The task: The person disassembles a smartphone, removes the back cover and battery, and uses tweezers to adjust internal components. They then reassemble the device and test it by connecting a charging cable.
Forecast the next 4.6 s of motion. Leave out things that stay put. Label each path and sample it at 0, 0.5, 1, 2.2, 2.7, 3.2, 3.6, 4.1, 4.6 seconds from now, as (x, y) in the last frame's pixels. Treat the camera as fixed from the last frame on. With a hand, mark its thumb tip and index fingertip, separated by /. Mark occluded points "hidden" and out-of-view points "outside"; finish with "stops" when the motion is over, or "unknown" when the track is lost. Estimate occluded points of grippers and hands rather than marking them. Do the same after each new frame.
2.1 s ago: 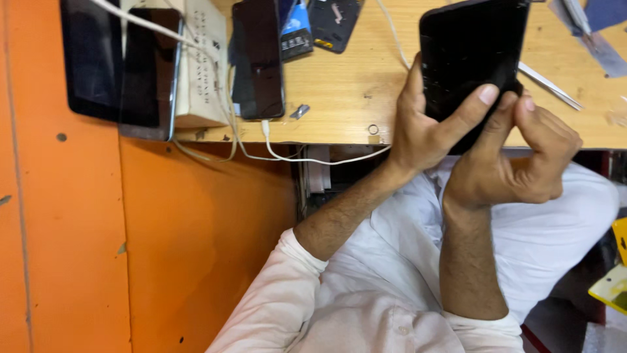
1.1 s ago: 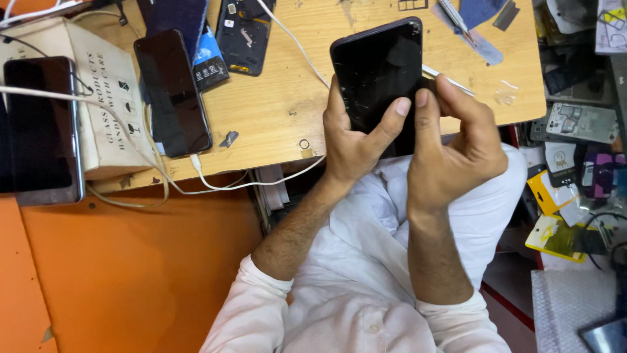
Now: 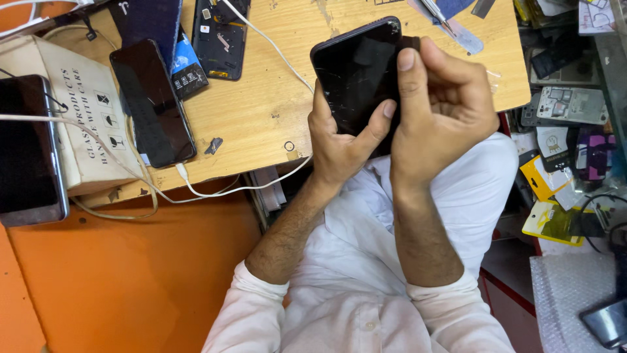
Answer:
smartphone with cracked black screen: (361, 83) (378, 92) (391, 101) (387, 101) (388, 106) (390, 107) (412, 101) (401, 103) (397, 104)
small black pry pick: (409, 43) (429, 26) (428, 45) (413, 42) (396, 46) (372, 54) (463, 67) (461, 90) (452, 88)
left hand: (388, 109)/(358, 70) (398, 114)/(373, 77) (404, 125)/(383, 86) (399, 127)/(382, 78) (400, 132)/(387, 81) (407, 131)/(389, 72) (402, 132)/(385, 100) (392, 127)/(378, 100) (386, 123)/(381, 92)
right hand: (410, 54)/(426, 52) (434, 34)/(452, 28) (447, 56)/(459, 43) (431, 56)/(436, 45) (423, 58)/(421, 37) (400, 61)/(398, 52) (476, 75)/(484, 60) (471, 89)/(484, 87) (462, 86)/(472, 85)

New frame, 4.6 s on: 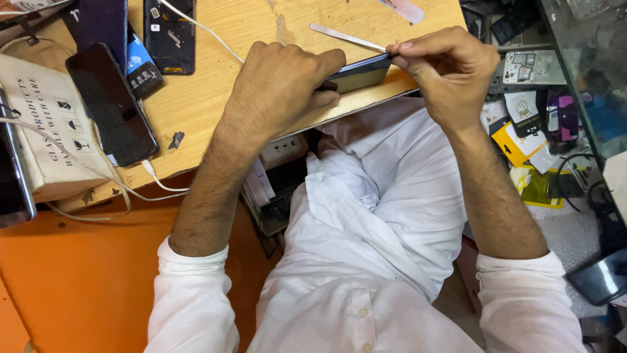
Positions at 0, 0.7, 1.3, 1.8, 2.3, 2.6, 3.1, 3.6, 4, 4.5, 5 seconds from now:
smartphone with cracked black screen: (343, 77) (342, 77) (341, 75) (338, 74) (339, 74) (340, 74) (341, 75) (339, 80) (334, 77) (330, 82) (322, 87)
right hand: (400, 51)/(409, 49) (393, 50)/(395, 54) (384, 52)/(380, 65) (372, 59)/(366, 68) (371, 59)/(365, 65) (368, 69)/(363, 78) (379, 72)/(374, 81) (357, 71)/(355, 82) (358, 72)/(351, 82) (363, 75)/(358, 85) (351, 82)/(343, 85)

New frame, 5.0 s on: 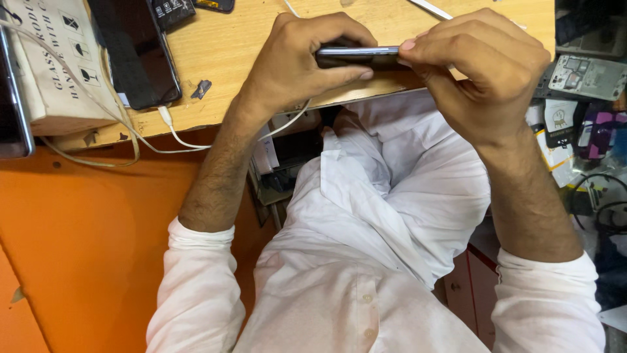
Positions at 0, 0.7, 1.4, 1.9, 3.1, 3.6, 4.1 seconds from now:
smartphone with cracked black screen: (382, 56) (396, 60) (393, 60) (399, 62) (430, 35) (429, 45) (430, 29)
blue-grey phone back cover: hidden hidden hidden (403, 55) (436, 27) (425, 27) (333, 3)
left hand: (367, 75)/(367, 49) (367, 81)/(356, 53) (364, 78)/(358, 58) (363, 67)/(365, 46) (433, 150)/(435, 92) (403, 123)/(400, 74) (269, 42)/(273, 13)
right hand: (424, 56)/(419, 57) (334, 57)/(333, 62) (436, 25)/(450, 17) unknown

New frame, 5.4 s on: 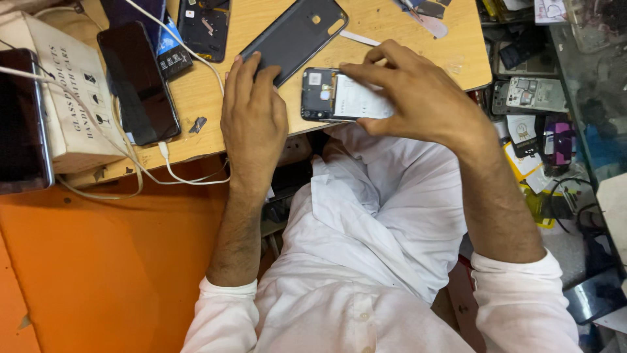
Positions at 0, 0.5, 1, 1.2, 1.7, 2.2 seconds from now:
smartphone with cracked black screen: (353, 96) (326, 90) (336, 82) stops
blue-grey phone back cover: (293, 39) (303, 18) stops
silver precision screwdriver: (408, 5) (408, 5) outside outside outside outside
left hand: (273, 90)/(274, 69) (297, 67)/(294, 49) (342, 110)/(328, 85) (342, 110)/(329, 83) (341, 112)/(334, 80) (337, 110)/(342, 77)
right hand: (367, 126)/(349, 68) (349, 80)/(338, 46) unknown

